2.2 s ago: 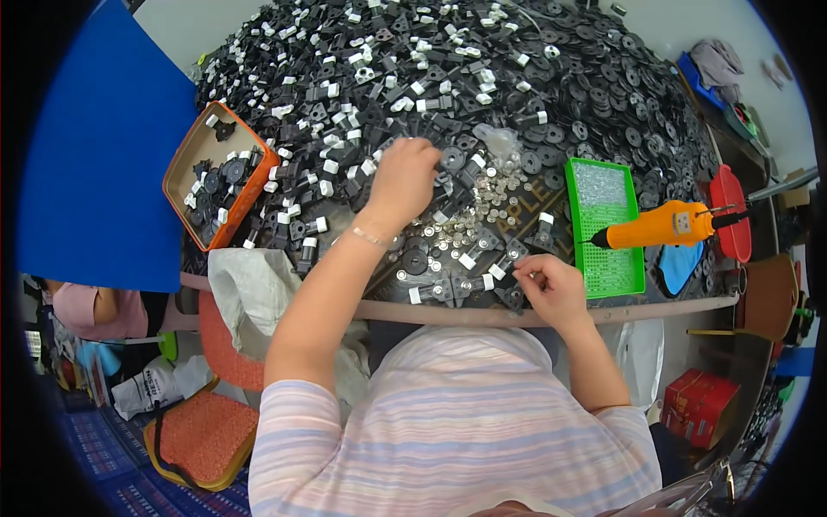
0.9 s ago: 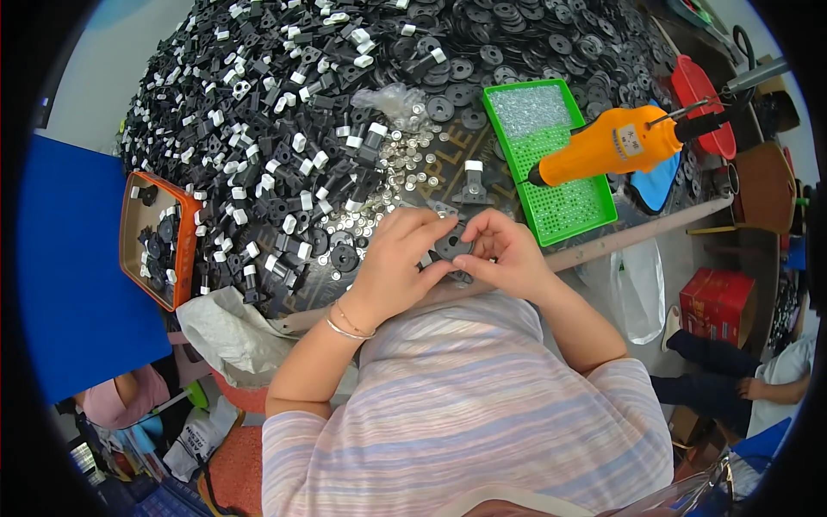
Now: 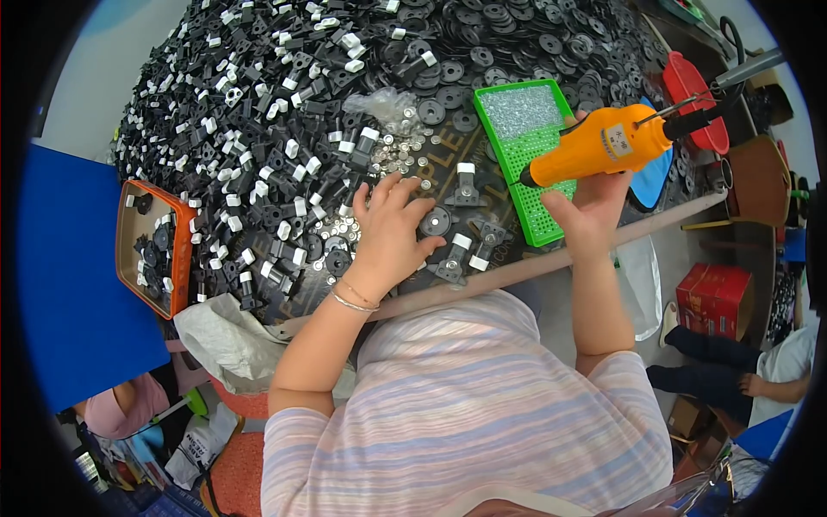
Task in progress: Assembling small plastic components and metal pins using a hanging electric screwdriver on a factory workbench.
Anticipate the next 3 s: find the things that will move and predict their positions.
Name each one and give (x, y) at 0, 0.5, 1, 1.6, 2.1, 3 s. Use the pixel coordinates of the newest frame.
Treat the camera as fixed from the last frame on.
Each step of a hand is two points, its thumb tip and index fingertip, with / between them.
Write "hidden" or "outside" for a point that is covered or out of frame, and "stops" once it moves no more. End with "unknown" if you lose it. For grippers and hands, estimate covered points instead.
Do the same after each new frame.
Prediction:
orange electric screwdriver: (600, 145) (641, 146) (613, 131) (604, 123) (604, 119) (528, 191)
right hand: (544, 194)/(613, 125) (598, 136)/(626, 110) (565, 121)/(592, 101) (565, 112)/(583, 96) (564, 111)/(582, 95) (466, 210)/(480, 170)

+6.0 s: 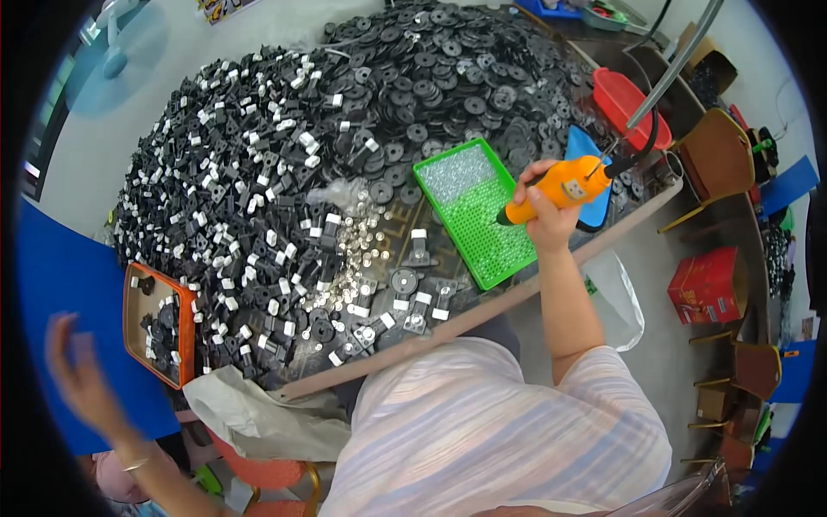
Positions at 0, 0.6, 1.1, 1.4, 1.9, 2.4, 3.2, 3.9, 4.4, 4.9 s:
orange electric screwdriver: (562, 187) (540, 192) (541, 188) (533, 210) (438, 241) (488, 221) (547, 195) (468, 253) (437, 265) (557, 208)
left hand: (80, 335)/(65, 314) (396, 305)/(388, 274) (400, 307)/(390, 275) (412, 301)/(398, 268) (415, 297)/(404, 271) (414, 299)/(403, 270) (411, 302)/(404, 268) (415, 300)/(410, 270) (414, 294)/(407, 272) (415, 299)/(403, 260)
right hand: (529, 190)/(539, 168) (504, 195)/(520, 172) (505, 191)/(516, 172) (499, 219)/(502, 193) (391, 268)/(394, 242) (440, 253)/(437, 221) (512, 199)/(520, 181) (417, 284)/(418, 253) (396, 298)/(394, 277) (519, 218)/(530, 193)

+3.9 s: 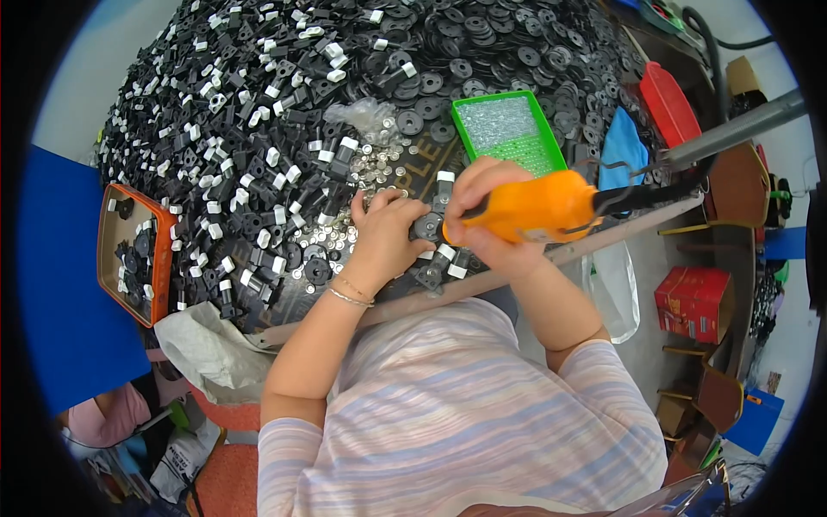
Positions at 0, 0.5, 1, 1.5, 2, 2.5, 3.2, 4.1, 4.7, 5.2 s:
orange electric screwdriver: (527, 211) (482, 217) (619, 184) (610, 192) (608, 193) (627, 202) (625, 211) (624, 215) (618, 218) (618, 232)
black plastic disc: (410, 123) (410, 123) (410, 123) (410, 123) (410, 123) (405, 106) hidden (467, 243) stops
left hand: (426, 248)/(426, 212) (427, 241)/(423, 215) (428, 247)/(422, 201) (462, 262)/(470, 227) (430, 242)/(425, 211) (415, 138)/(415, 119) (485, 251)/(465, 231) (476, 265)/(465, 226) stops
right hand: (459, 236)/(466, 198) (424, 247)/(428, 221) (577, 183)/(594, 161) (571, 190)/(585, 170) (566, 191)/(585, 171) (596, 197)/(608, 175) (593, 210)/(601, 180) (582, 212)/(597, 189) (571, 217)/(589, 190) (574, 235)/(585, 205)

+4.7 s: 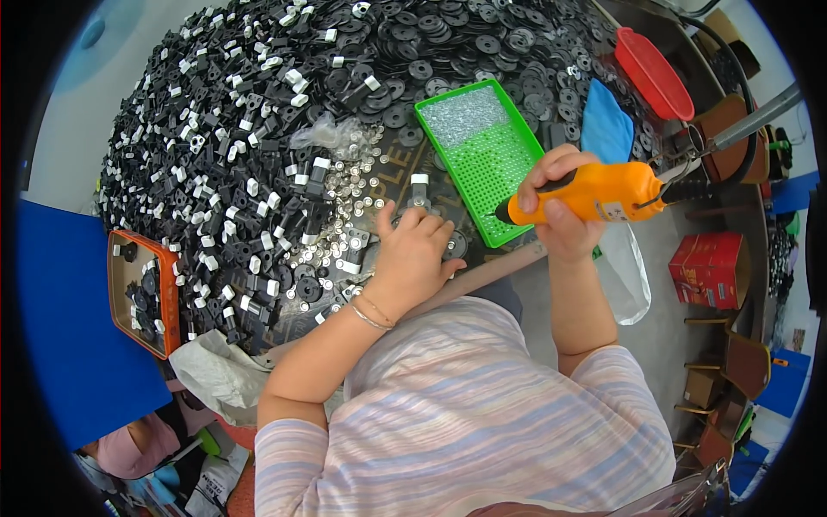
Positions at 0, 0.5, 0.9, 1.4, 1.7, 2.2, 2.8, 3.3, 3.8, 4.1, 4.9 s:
orange electric screwdriver: (591, 195) (589, 210) (582, 217) (569, 219) (575, 220) (577, 225) (561, 230) (549, 234) (531, 230) (523, 226) (569, 197)
left hand: (460, 267)/(452, 228) (457, 264)/(448, 228) (461, 264)/(451, 227) (463, 262)/(451, 226) (459, 250)/(456, 234) (453, 244)/(452, 236) (461, 245)/(459, 235) (458, 260)/(451, 225) (458, 259)/(451, 229) (456, 257)/(449, 229) (464, 256)/(450, 220)
right hand: (539, 202)/(554, 171) (540, 221)/(548, 188) (528, 232)/(536, 194) (513, 240)/(517, 197) (525, 235)/(531, 196) (526, 242)/(533, 202) unknown

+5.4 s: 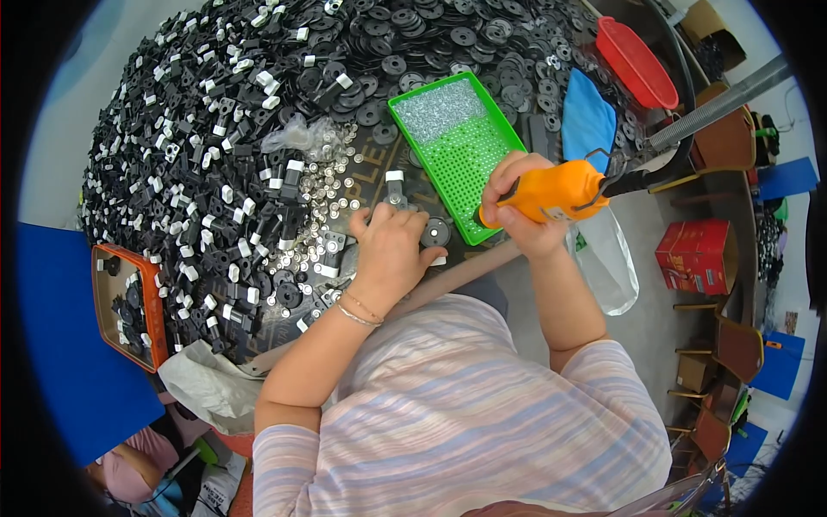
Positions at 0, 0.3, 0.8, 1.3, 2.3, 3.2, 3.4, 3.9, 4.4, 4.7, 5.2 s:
orange electric screwdriver: (549, 194) (576, 202) (490, 208) (557, 197) (574, 201) (499, 227) (549, 218) (583, 181) (599, 197) (593, 184) (591, 182)
black plastic disc: hidden hidden hidden hidden hidden hidden hidden hidden hidden (372, 112) (373, 171)
left hand: (441, 252)/(427, 219) (439, 253)/(426, 224) (439, 250)/(427, 226) (440, 251)/(426, 227) (441, 252)/(429, 221) (438, 247)/(424, 225) (445, 253)/(428, 223) (331, 199)/(330, 187) (398, 146)/(378, 132) (380, 151)/(367, 138) (363, 184)/(375, 153)
right hand: (492, 212)/(503, 185) (510, 218)/(518, 180) (429, 243)/(429, 204) (489, 232)/(493, 186) (514, 219)/(526, 183) (437, 260)/(442, 235) (506, 263)/(498, 220) (566, 196)/(560, 157) (569, 211)/(575, 178) (556, 197)/(563, 162) (553, 198)/(557, 163)

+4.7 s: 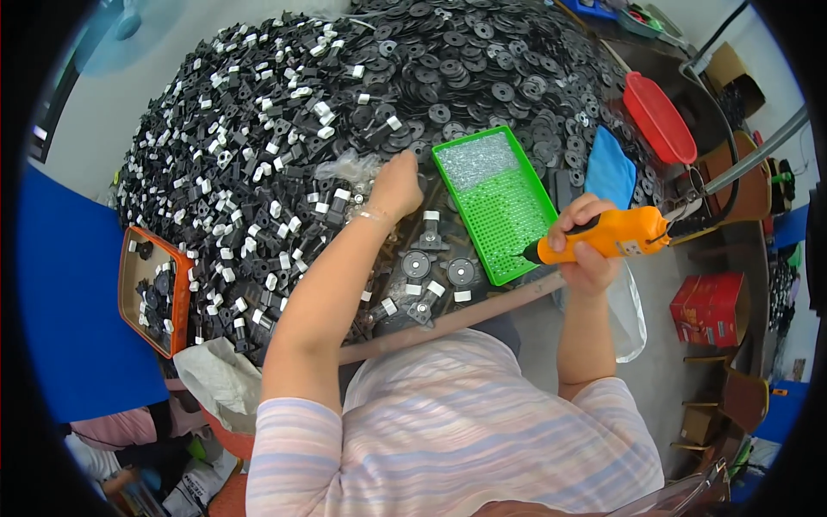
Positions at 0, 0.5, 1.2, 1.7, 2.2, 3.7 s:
orange electric screwdriver: (605, 237) (603, 235) (598, 239) (604, 227) (588, 201) (586, 200)
black plastic disc: (416, 153) (412, 208) (431, 237) (437, 225) (445, 236) (444, 235)
left hand: (420, 190)/(409, 176) (401, 218)/(416, 191) (430, 255)/(438, 223) (437, 242)/(438, 213) (447, 252)/(445, 222) (442, 250)/(447, 221)
right hand: (572, 246)/(581, 216) (569, 247)/(575, 217) (562, 252)/(568, 221) (563, 229)/(579, 207) (549, 201)/(563, 181) (542, 202)/(568, 177)

